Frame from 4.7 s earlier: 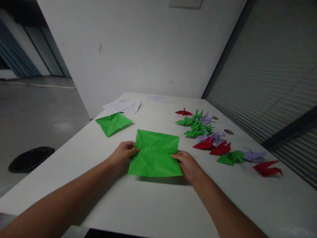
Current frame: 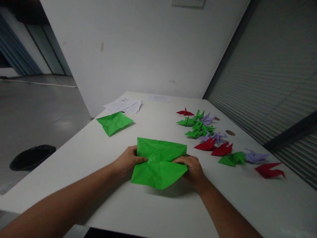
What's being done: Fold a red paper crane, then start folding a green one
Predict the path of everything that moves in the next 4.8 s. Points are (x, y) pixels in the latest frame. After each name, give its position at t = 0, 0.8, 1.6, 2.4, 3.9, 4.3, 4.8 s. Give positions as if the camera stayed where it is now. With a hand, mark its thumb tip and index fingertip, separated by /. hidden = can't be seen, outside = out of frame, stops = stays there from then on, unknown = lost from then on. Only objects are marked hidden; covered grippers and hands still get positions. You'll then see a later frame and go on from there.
green origami paper: (159, 162) (157, 159) (158, 158) (156, 156) (154, 182) (157, 157) (158, 154)
left hand: (149, 161)/(150, 152) (145, 151)/(134, 144) (148, 158)/(145, 151) (146, 154)/(141, 149) (148, 171)/(151, 164) (144, 149)/(142, 143) (146, 151)/(144, 146)
right hand: (173, 165)/(172, 166) (170, 162)/(170, 154) (169, 160)/(169, 153) (167, 158)/(168, 150) (167, 174)/(161, 159) (180, 149)/(176, 139) (169, 159)/(170, 146)

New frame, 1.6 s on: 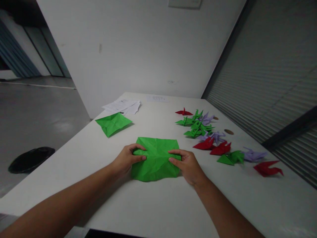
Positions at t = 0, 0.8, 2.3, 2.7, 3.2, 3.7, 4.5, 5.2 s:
green origami paper: (157, 158) (155, 156) (153, 182) (156, 157) (157, 154) (158, 155) (156, 153) (154, 159)
left hand: (147, 158)/(144, 151) (145, 154)/(140, 149) (147, 170)/(150, 163) (143, 149)/(140, 143) (145, 151)/(143, 146) (146, 152)/(145, 148) (147, 154)/(145, 153) (148, 160)/(148, 162)
right hand: (168, 159)/(168, 152) (166, 158)/(166, 149) (165, 173)/(160, 159) (178, 148)/(175, 139) (168, 158)/(169, 146) (167, 158)/(169, 147) (167, 155)/(165, 152) (165, 162)/(160, 162)

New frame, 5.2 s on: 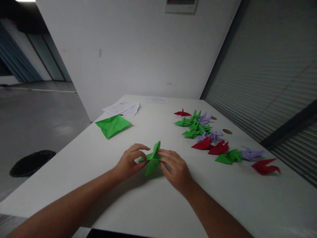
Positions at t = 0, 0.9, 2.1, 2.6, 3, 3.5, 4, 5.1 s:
green origami paper: (153, 159) (151, 176) (155, 163) stops
left hand: (147, 160)/(147, 162) (149, 171)/(157, 170) (151, 161)/(147, 152) (146, 161)/(146, 159) (153, 182)/(161, 177) (153, 189)/(162, 177) (149, 192)/(158, 182) (148, 191)/(157, 177)
right hand: (163, 162)/(157, 162) (157, 167)/(159, 174) (161, 156)/(162, 155) (162, 160)/(163, 157) (164, 161)/(162, 159) (158, 172)/(152, 159) (161, 171)/(156, 155) (161, 166)/(157, 154)

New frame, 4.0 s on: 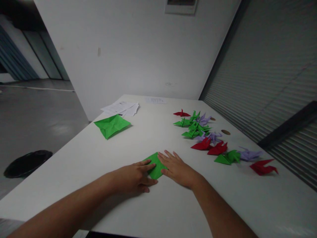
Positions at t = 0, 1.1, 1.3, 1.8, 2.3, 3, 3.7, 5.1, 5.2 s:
left hand: (148, 193)/(158, 183) (148, 192)/(157, 178) (148, 192)/(157, 178) (147, 192)/(157, 174) (147, 190)/(156, 174) (148, 191)/(157, 176) (148, 183)/(157, 181) (148, 191)/(161, 182) (148, 192)/(161, 182)
right hand: (161, 171)/(156, 156) (160, 166)/(157, 154) (162, 165)/(160, 154) (173, 167)/(160, 160) (166, 166)/(161, 163) (164, 165)/(162, 167) (160, 164)/(165, 165) (162, 164)/(161, 166) (163, 163)/(160, 166)

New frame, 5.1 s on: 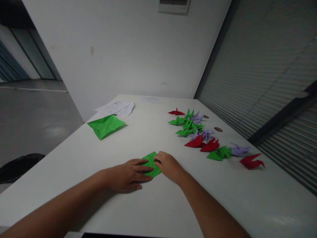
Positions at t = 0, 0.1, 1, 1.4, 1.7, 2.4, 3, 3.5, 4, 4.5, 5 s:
left hand: (140, 189)/(153, 180) (140, 190)/(153, 180) (140, 165)/(142, 158) (141, 168)/(145, 162) (140, 168)/(145, 162) (139, 177)/(149, 172) (141, 181)/(150, 172) (143, 187)/(151, 175) stops
right hand: (155, 162)/(154, 164) (156, 162)/(153, 165) (153, 167)/(150, 168) (154, 166)/(148, 165) (154, 167)/(148, 169) (154, 168)/(149, 166) (157, 167)/(153, 166) (156, 173)/(151, 169) (156, 175)/(149, 166) (156, 178)/(148, 162) (154, 176)/(150, 156)

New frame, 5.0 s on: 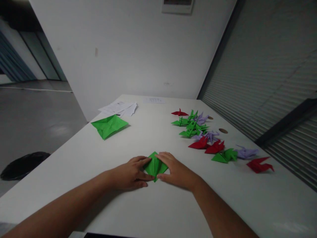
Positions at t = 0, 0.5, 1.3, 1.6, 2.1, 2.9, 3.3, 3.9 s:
left hand: (146, 187)/(154, 179) (146, 185)/(155, 171) (151, 177)/(154, 165) (146, 172)/(149, 161) (149, 177)/(152, 158) (147, 174)/(150, 161) (146, 175)/(151, 163) (143, 168)/(148, 163)
right hand: (158, 177)/(153, 156) (163, 169)/(160, 171) (161, 175)/(157, 169) (162, 172)/(159, 170) (163, 170)/(156, 163) (161, 174)/(159, 171) (163, 171)/(159, 170) (163, 169)/(157, 165)

